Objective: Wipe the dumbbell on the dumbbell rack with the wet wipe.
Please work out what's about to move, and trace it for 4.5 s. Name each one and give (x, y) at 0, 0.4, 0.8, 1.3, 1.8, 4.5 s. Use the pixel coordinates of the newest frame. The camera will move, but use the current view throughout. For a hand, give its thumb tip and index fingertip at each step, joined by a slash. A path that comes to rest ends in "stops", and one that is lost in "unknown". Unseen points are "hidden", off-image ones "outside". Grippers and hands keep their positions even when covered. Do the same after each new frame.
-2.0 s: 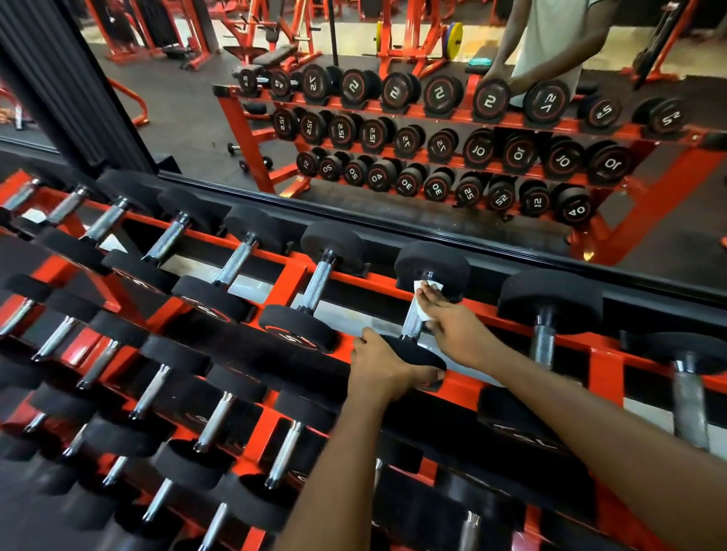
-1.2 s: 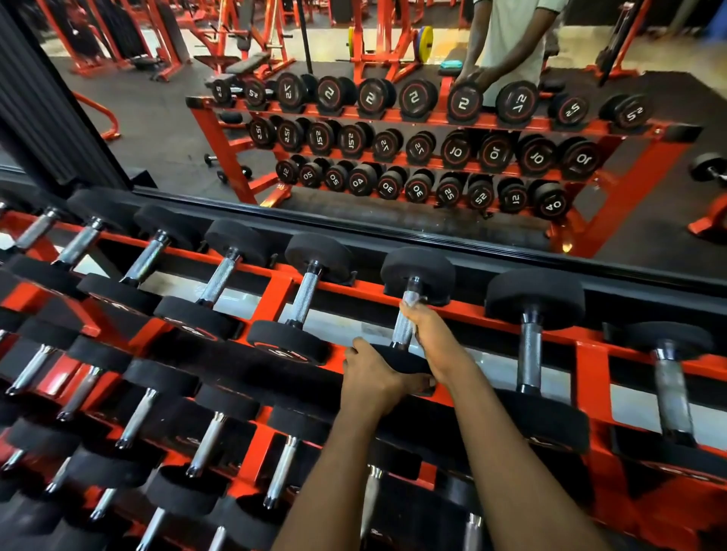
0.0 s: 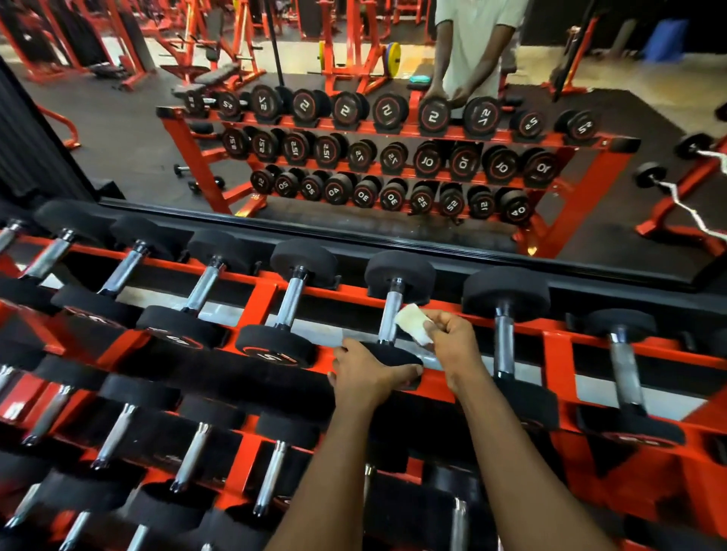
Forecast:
white wet wipe: (413, 324) (433, 351) (423, 395) (502, 410) (583, 364) (499, 334)
left hand: (423, 369)/(355, 345) (406, 347)/(416, 340) (440, 365)/(429, 358) (479, 383)/(493, 378) (560, 405)/(477, 380) (575, 413)/(467, 370)
right hand: (424, 331)/(416, 319) (449, 356)/(447, 349) (431, 390)/(436, 387) (515, 390)/(497, 391) (601, 359)/(592, 356) (524, 357)/(489, 340)

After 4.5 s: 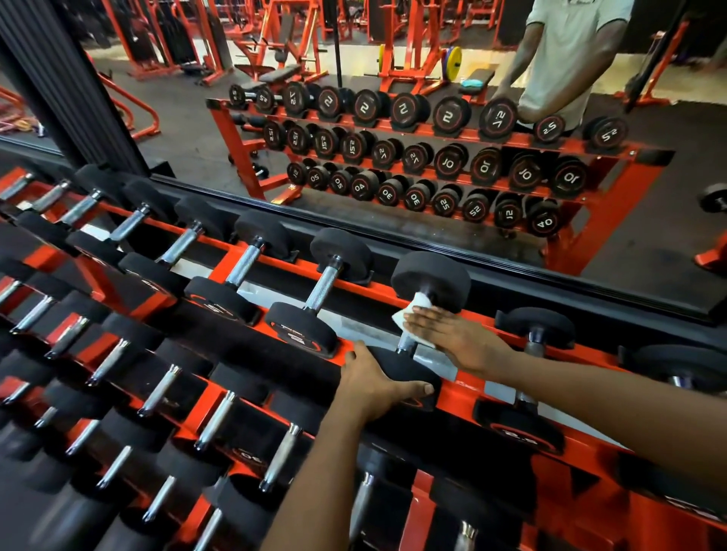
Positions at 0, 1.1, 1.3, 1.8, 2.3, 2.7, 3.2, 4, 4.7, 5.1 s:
white wet wipe: (412, 317) (437, 315) (427, 314) (414, 333) (510, 401) (595, 436) (533, 383) (517, 375) (544, 360) (532, 362)
left hand: (434, 390)/(370, 344) (433, 389)/(375, 352) (431, 388)/(376, 352) (431, 390)/(373, 354) (439, 385)/(423, 350) (533, 412)/(499, 392) (574, 447)/(483, 405) (577, 446)/(500, 412) (570, 447)/(499, 412) (568, 448)/(499, 417)
right hand: (428, 342)/(404, 322) (439, 325)/(427, 315) (429, 308)/(420, 310) (415, 337)/(407, 338) (537, 380)/(531, 384) (592, 415)/(596, 416) (554, 407)/(518, 401) (535, 397)/(519, 403) (544, 381)/(536, 350) (537, 359)/(518, 357)

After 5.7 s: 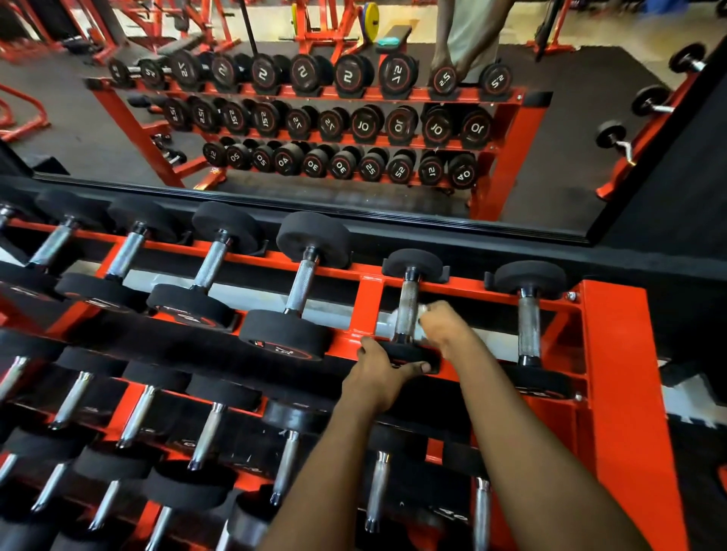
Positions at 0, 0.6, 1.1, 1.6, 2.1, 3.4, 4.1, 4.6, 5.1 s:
white wet wipe: (419, 316) (420, 327) (400, 329) (579, 359) (553, 350) (521, 324) (520, 323) (537, 314) (538, 349)
left hand: (430, 364)/(380, 351) (435, 364)/(381, 350) (436, 362)/(373, 347) (571, 380)/(496, 362) (574, 386)/(499, 373) (574, 386)/(489, 362) (591, 388)/(501, 367) (586, 385)/(500, 367) (581, 386)/(502, 370)
right hand: (421, 321)/(409, 320) (421, 329)/(417, 332) (443, 324)/(411, 328) (573, 348)/(576, 363) (557, 351)/(548, 359) (541, 348)/(501, 337) (538, 342)/(514, 338) (557, 336)/(537, 306) (538, 345)/(526, 350)

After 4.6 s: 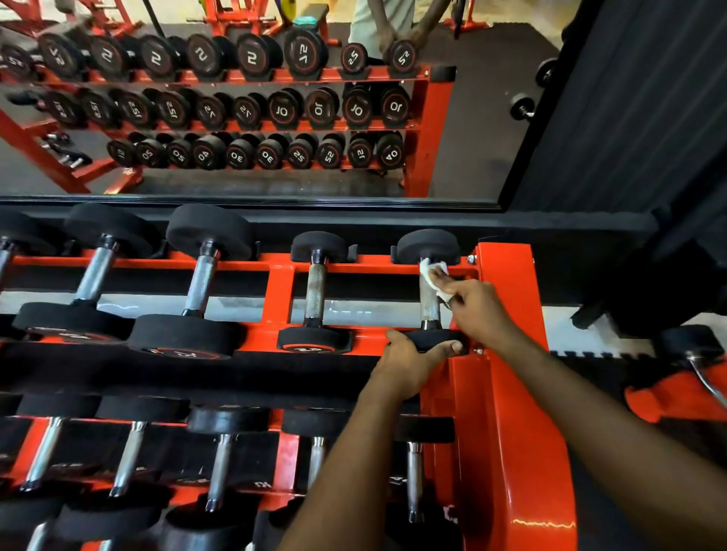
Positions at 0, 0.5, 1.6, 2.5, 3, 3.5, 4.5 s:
white wet wipe: (435, 279) (439, 312) (433, 372) (366, 458) (412, 503) (411, 452) hidden
left hand: (467, 338)/(407, 335) (464, 340)/(409, 338) (413, 335)/(433, 347) (341, 431)/(345, 439) (364, 436)/(387, 440) (392, 434)/(423, 423) (391, 433)/(420, 421)
right hand: (454, 298)/(434, 272) (439, 309)/(429, 315) (447, 352)/(438, 342) (394, 442)/(384, 443) (426, 503)/(429, 507) (367, 472)/(404, 454) (396, 443)/(422, 443)

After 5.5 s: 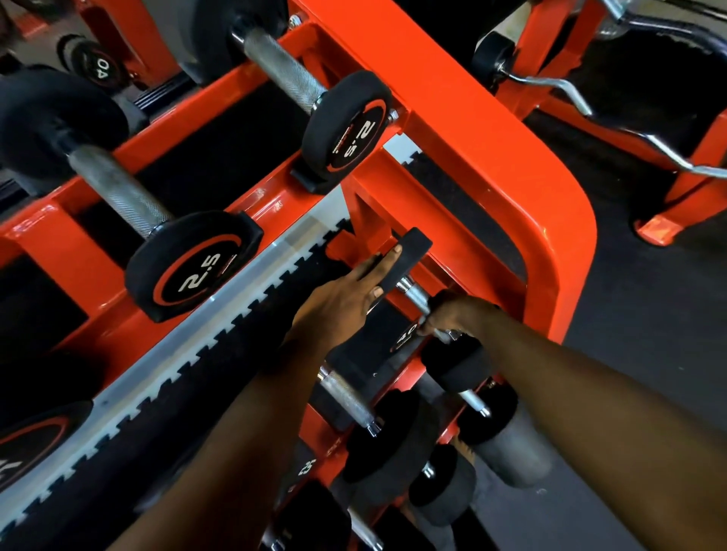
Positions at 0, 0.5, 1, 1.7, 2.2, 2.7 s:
left hand: (381, 286)/(396, 242) (380, 287)/(397, 243) (380, 289)/(397, 243) (380, 286)/(397, 243) (328, 316)/(338, 300) (316, 322)/(329, 305)
right hand: (416, 327)/(432, 313) (417, 335)/(433, 321) (380, 304)/(398, 282) (398, 323)/(436, 302) (423, 336)/(415, 317) (299, 388)/(328, 363)

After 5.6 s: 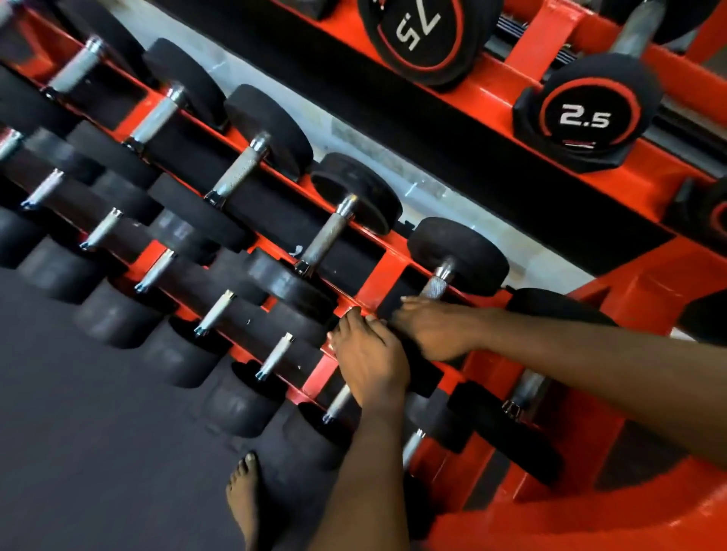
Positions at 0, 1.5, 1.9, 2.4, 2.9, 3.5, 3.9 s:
white wet wipe: hidden hidden hidden hidden hidden (347, 250) (330, 234)
left hand: (367, 320)/(371, 322) (255, 256)/(258, 249) stops
right hand: (410, 326)/(395, 335) (315, 281)/(293, 272) (319, 261)/(305, 265) (326, 259)/(300, 258) (333, 234)/(309, 216) (354, 235)/(349, 234) (335, 241)/(321, 237)

